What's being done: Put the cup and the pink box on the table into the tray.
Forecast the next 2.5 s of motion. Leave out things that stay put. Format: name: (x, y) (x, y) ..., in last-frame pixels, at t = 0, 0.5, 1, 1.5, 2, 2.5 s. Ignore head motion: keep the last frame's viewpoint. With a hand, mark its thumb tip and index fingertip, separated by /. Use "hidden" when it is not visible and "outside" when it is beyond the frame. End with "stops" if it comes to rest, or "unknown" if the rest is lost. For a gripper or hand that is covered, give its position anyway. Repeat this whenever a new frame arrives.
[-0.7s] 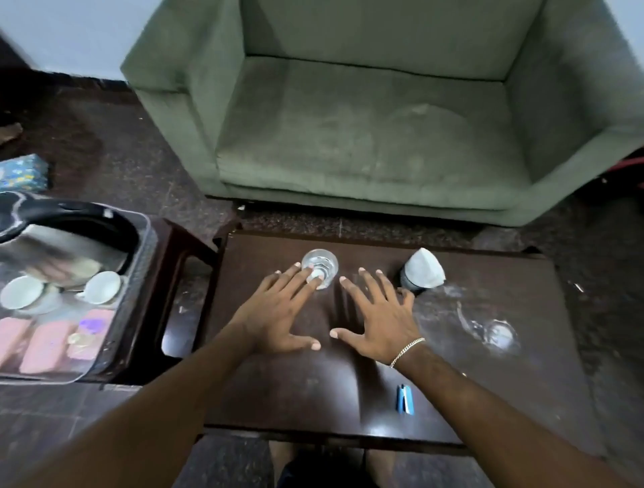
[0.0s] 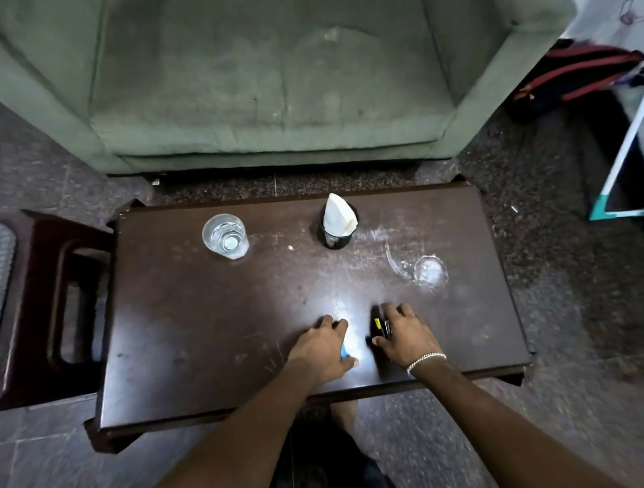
small blue stapler: (343, 351) (271, 329) (176, 301) outside outside outside
black and yellow stapler: (379, 325) (377, 326) (261, 276) outside outside outside
left hand: (356, 362)/(340, 331) (330, 346)/(331, 325) (199, 305)/(193, 281) outside outside outside
right hand: (374, 341)/(382, 309) (381, 345)/(377, 317) (264, 293)/(260, 266) outside outside outside

